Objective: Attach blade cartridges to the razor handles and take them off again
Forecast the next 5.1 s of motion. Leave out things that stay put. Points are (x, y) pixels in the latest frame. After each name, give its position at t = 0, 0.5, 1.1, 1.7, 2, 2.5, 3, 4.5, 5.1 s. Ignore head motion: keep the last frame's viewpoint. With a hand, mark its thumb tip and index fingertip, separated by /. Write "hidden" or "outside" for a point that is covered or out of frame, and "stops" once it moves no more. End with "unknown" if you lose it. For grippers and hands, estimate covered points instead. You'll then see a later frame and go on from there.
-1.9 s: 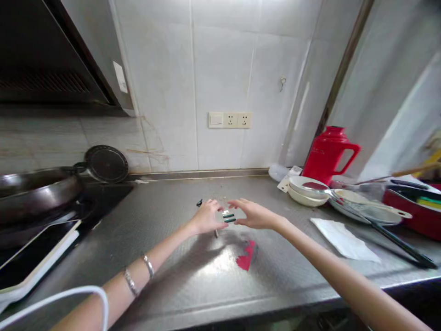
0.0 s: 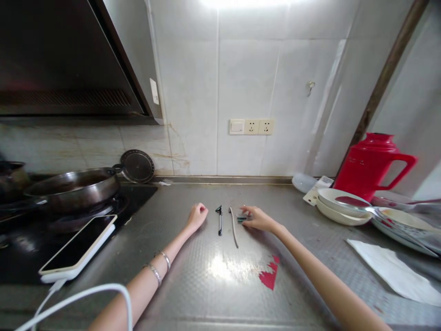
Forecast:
black and silver razor handle: (220, 222) (220, 222) (220, 222) (220, 222) (220, 222) (220, 222) (220, 222) (216, 214) (214, 217)
left hand: (205, 210)/(205, 213) (205, 210)/(205, 215) (207, 215)/(207, 220) (207, 215)/(207, 219) (207, 215)/(206, 219) (207, 215)/(206, 220) (207, 215)/(206, 219) (220, 207)/(220, 209) (216, 202)/(219, 211)
right hand: (244, 224)/(240, 210) (253, 208)/(254, 211) (265, 212)/(268, 220) (260, 212)/(263, 216) (247, 225)/(245, 210) (248, 217)/(247, 211) (262, 213)/(268, 222) stops

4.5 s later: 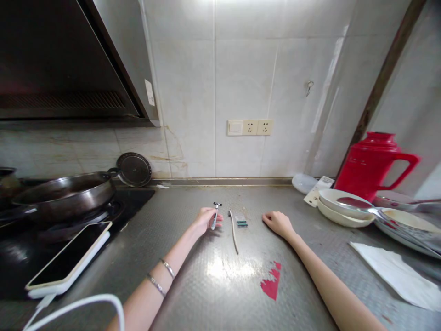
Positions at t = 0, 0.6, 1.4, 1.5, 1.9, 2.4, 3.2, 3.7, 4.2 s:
black and silver razor handle: (215, 218) (212, 221) (213, 218) (213, 218) (214, 212) (217, 209) stops
right hand: (264, 216)/(269, 224) (264, 215)/(268, 225) (264, 216)/(269, 225) (264, 216)/(269, 225) (255, 205)/(256, 213) (223, 197)/(221, 199) (224, 200)/(222, 202) stops

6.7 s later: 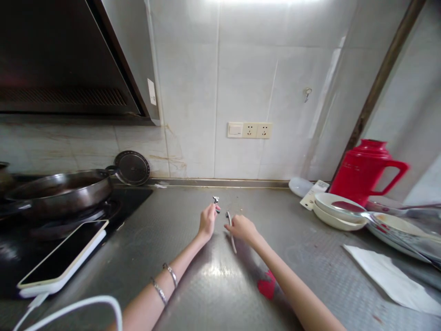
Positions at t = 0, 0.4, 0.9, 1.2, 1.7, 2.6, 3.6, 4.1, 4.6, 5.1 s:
white toothbrush: (231, 232) (234, 227) (242, 202) (240, 204) (240, 201) (241, 206) stops
right hand: (227, 226)/(232, 228) (237, 225)/(236, 228) (245, 206)/(240, 203) stops

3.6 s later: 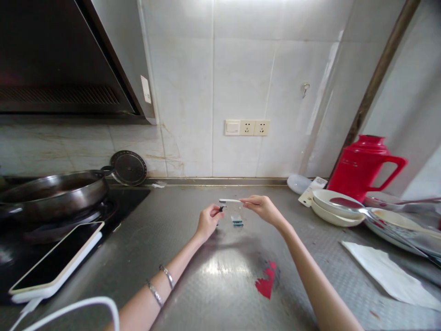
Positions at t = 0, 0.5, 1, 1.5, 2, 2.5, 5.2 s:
white toothbrush: (238, 200) (241, 201) (238, 204) (241, 203) (238, 203) (239, 202) (232, 219)
right hand: (245, 206)/(239, 203) (246, 205)/(242, 202) (244, 209)/(239, 205) (244, 207)/(240, 203) (243, 207)/(239, 204) (244, 206)/(239, 203) (230, 228)/(234, 215)

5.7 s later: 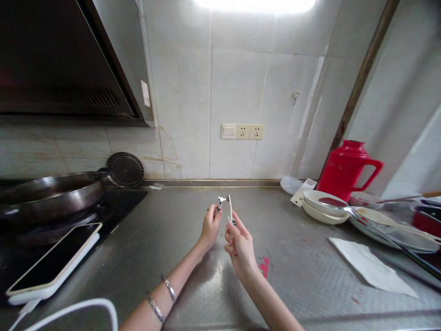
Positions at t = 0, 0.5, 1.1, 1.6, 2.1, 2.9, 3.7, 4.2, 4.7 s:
black and silver razor handle: (219, 206) (218, 209) (216, 207) (218, 217) (220, 217) (223, 219) (218, 210) stops
white toothbrush: (231, 216) (226, 221) (240, 185) (237, 204) (235, 206) (238, 206) stops
left hand: (222, 211)/(222, 211) (223, 212)/(222, 212) (218, 207)/(222, 206) (224, 213)/(222, 217) (224, 213)/(224, 216) (227, 214)/(229, 218) (221, 210)/(222, 211) stops
right hand: (229, 226)/(233, 213) (224, 231)/(228, 219) (242, 193)/(241, 187) (240, 200)/(241, 214) (240, 202)/(241, 215) (241, 201)/(243, 214) (244, 200)/(246, 214) (244, 200)/(251, 214) (246, 200)/(250, 213)

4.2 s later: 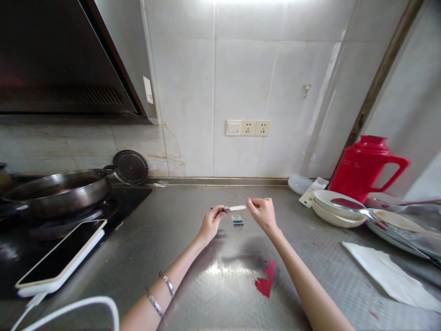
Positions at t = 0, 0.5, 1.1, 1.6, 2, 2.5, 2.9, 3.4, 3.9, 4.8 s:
black and silver razor handle: (221, 211) (221, 211) (220, 213) (220, 209) (219, 210) (218, 207) (219, 208) (215, 213) (218, 221) (218, 221)
white toothbrush: (242, 207) (243, 206) (247, 195) (228, 221) (225, 222) (224, 222) (228, 222) (230, 220) (230, 206) (234, 207)
left hand: (225, 212)/(228, 212) (225, 212)/(227, 212) (223, 210)/(223, 211) (224, 213)/(224, 214) (226, 214)/(224, 214) (222, 211)/(222, 212) (223, 211)/(223, 213) (219, 208)/(218, 212) (223, 212)/(220, 218) (220, 215)/(220, 219)
right hand: (248, 200)/(256, 214) (251, 199)/(255, 213) (252, 196)/(251, 209) (225, 218)/(224, 225) (224, 216)/(223, 223) (223, 218)/(222, 226) (225, 215)/(225, 224) (228, 212)/(224, 219) (231, 200)/(235, 211) (236, 203)/(239, 213)

